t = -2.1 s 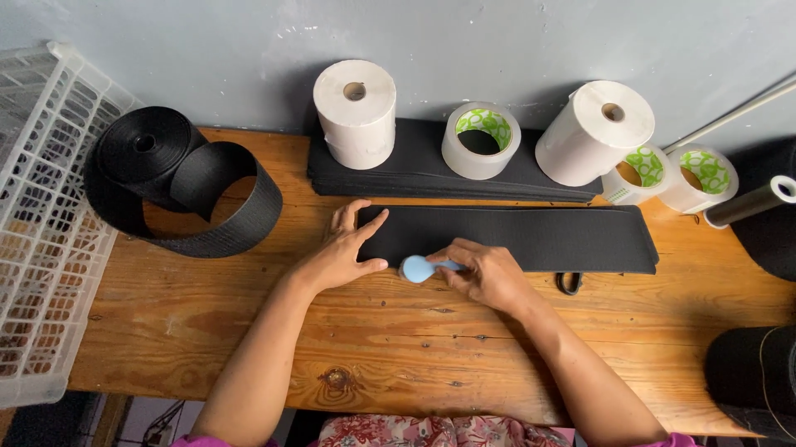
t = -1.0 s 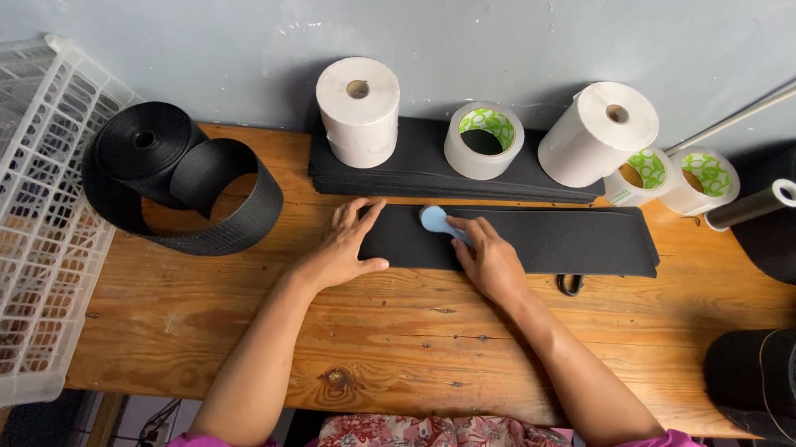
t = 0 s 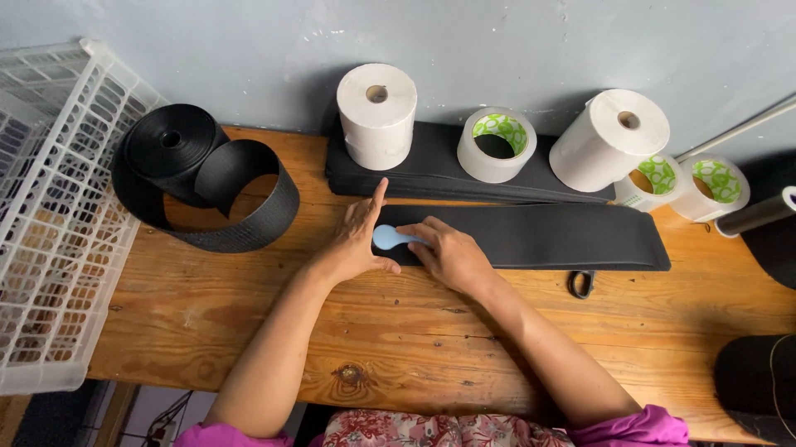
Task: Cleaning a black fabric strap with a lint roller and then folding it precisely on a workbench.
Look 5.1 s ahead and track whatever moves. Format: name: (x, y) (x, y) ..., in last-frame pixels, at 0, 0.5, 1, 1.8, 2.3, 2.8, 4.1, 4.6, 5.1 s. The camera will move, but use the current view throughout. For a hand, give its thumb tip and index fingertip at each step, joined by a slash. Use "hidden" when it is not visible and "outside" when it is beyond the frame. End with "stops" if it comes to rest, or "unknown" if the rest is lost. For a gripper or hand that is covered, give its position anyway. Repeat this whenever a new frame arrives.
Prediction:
light blue lint brush: (394, 237) (516, 232) (530, 238) (526, 239) (535, 243) (573, 271) (571, 237) (545, 240) (552, 235)
plain black fabric strap: (517, 237) (505, 249) (498, 247) (498, 245) (493, 254) (507, 242) (497, 236) (465, 254) (453, 249)
left hand: (403, 275)/(384, 182) (384, 276)/(388, 209) (382, 271)/(388, 203) (380, 259)/(379, 187) (372, 235)/(371, 190) (367, 231)/(369, 235) (358, 238)/(383, 218) (333, 232)/(356, 218) (327, 226)/(339, 201)
right hand: (412, 243)/(402, 233) (534, 244)/(528, 218) (539, 253)/(545, 212) (534, 254)/(540, 212) (547, 253)/(548, 235) (591, 274)/(580, 264) (581, 261)/(582, 239) (560, 259)/(556, 237) (569, 254)/(564, 234)

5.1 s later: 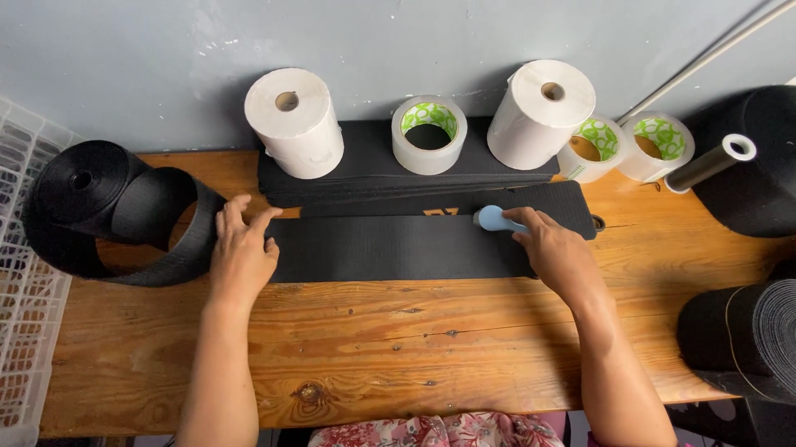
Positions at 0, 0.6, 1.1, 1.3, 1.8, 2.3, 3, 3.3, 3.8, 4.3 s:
light blue lint brush: (498, 220) (480, 226) (504, 222) (548, 201) (547, 235) (467, 238) (452, 227) (490, 220) (518, 197) (453, 225)
plain black fabric strap: (404, 247) (429, 245) (400, 240) (408, 240) (405, 240) (407, 244) (415, 240) (411, 241) (410, 241) (427, 236)
left hand: (268, 244)/(277, 216) (427, 280)/(427, 235) (429, 274)/(426, 231) (429, 272)/(425, 230) (428, 273)/(421, 228) (431, 274)/(420, 226) (420, 280)/(403, 218) (350, 269)/(333, 230) (297, 242)/(280, 203) (298, 229)/(299, 237)
right hand: (517, 237)/(510, 217) (500, 235)/(490, 222) (523, 232)/(514, 221) (569, 217)/(561, 201) (559, 237)/(559, 232) (479, 240)/(479, 240) (471, 237)/(470, 233) (507, 231)/(506, 223) (534, 211)/(533, 199) (471, 241)/(464, 226)

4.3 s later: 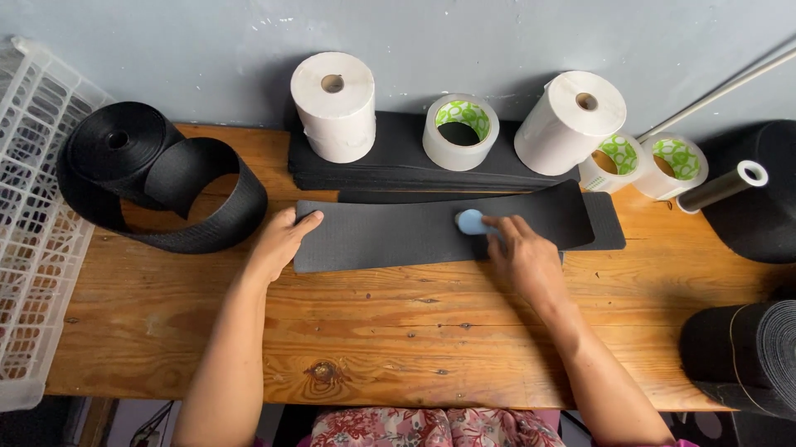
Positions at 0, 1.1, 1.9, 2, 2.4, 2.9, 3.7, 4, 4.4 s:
light blue lint brush: (475, 222) (444, 203) (425, 235) (424, 225) (412, 214) (380, 233) (386, 219) (386, 219) (392, 233)
plain black fabric strap: (444, 232) (453, 229) (494, 224) (490, 224) (495, 229) (497, 234) (501, 237) (503, 237) (495, 232)
left hand: (319, 213)/(318, 221) (324, 215)/(328, 213) (371, 218)/(372, 221) (368, 217)/(371, 222) (354, 210)/(365, 222) (353, 205)/(374, 216) (350, 205)/(368, 208) (348, 200)/(373, 208) (368, 210)/(376, 208)
right hand: (491, 239)/(487, 224) (460, 216)/(455, 201) (438, 243)/(431, 230) (441, 235)/(433, 222) (427, 227)/(420, 211) (396, 246)/(388, 230) (401, 237)/(394, 216) (402, 237)/(395, 218) (406, 243)/(402, 235)

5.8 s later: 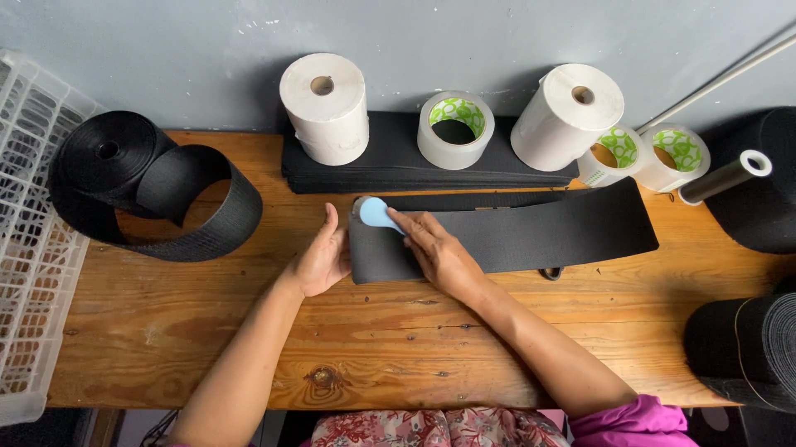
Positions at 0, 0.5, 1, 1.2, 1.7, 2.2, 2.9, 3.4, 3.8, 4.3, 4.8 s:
light blue lint brush: (379, 215) (377, 266) (500, 215) (548, 208) (611, 202) (607, 206) (641, 228) stops
plain black fabric strap: (507, 240) (494, 233) (435, 230) (422, 226) (414, 230) (413, 229) (419, 227) (459, 215) (449, 214) (455, 224) (454, 213)
left hand: (331, 201)/(377, 218) (362, 221)/(368, 213) (312, 211)/(313, 205) (299, 211)/(302, 203) (285, 214)/(289, 214) (287, 213)/(295, 207) (293, 216)/(292, 200) (288, 210)/(288, 203) (296, 205)/(295, 187) (301, 218)/(303, 207) (300, 213)/(306, 200)
right hand: (405, 239)/(386, 211) (408, 270)/(382, 258) (519, 222)/(498, 208) (559, 216)/(540, 201) (605, 203)/(587, 197) (606, 220)/(595, 205) (550, 218)/(553, 208) (610, 215)/(613, 226) (594, 217)/(595, 218) (609, 217)/(608, 212) (607, 212)/(616, 220)

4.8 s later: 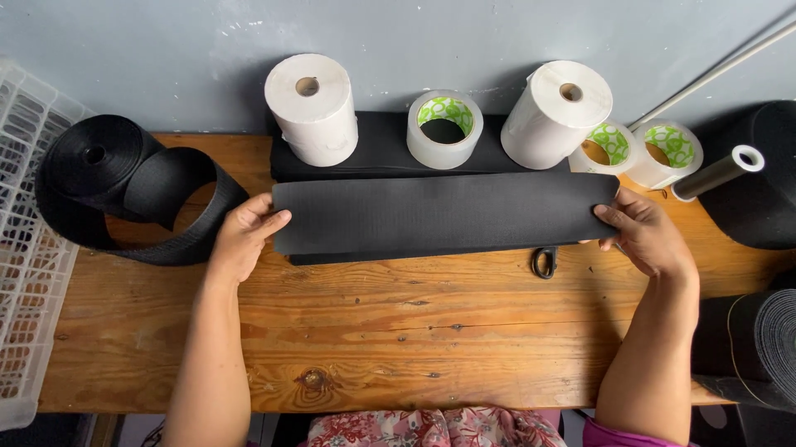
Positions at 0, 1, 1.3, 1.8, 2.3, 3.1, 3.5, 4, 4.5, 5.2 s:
plain black fabric strap: (444, 212) (444, 233) (444, 206) (446, 219) (443, 220) (434, 228) (419, 232) (424, 230) (425, 228) (428, 235)
left hand: (289, 214)/(295, 201) (265, 215)/(265, 215) (285, 209)/(278, 201) (292, 216)/(286, 199) (288, 214)/(287, 202) (291, 222)/(295, 202) (374, 271)/(366, 207) (375, 258)/(376, 209) (370, 237)/(374, 224) (379, 244)/(381, 223)
right hand: (597, 209)/(606, 216) (620, 213)/(614, 203) (604, 201)/(629, 214) (600, 217)/(607, 213) (597, 217)/(603, 216) (582, 220)/(582, 215) (557, 219)/(565, 220) (565, 217)/(581, 219) (574, 198)/(577, 175) (485, 272)/(474, 192)

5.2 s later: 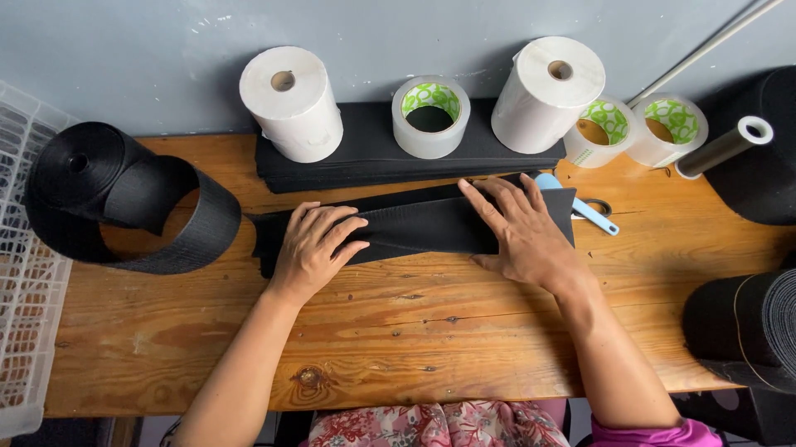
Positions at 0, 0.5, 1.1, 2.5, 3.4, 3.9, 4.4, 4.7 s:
plain black fabric strap: (417, 228) (418, 225) (418, 227) (397, 218) (397, 220) (415, 235) (431, 231) (443, 219)
left hand: (366, 240)/(367, 219) (386, 261)/(396, 198) (418, 235)/(418, 213) (395, 223)/(396, 207) (394, 228)/(394, 207) (416, 246)/(419, 222) (413, 242)/(414, 221) (394, 232)/(393, 213)
right hand: (478, 263)/(462, 182) (471, 227)/(463, 200) (446, 245)/(439, 209) (533, 219)/(530, 200) (524, 216)/(514, 192) (461, 260)/(448, 211) (454, 231)/(451, 221) (472, 218)/(474, 210)

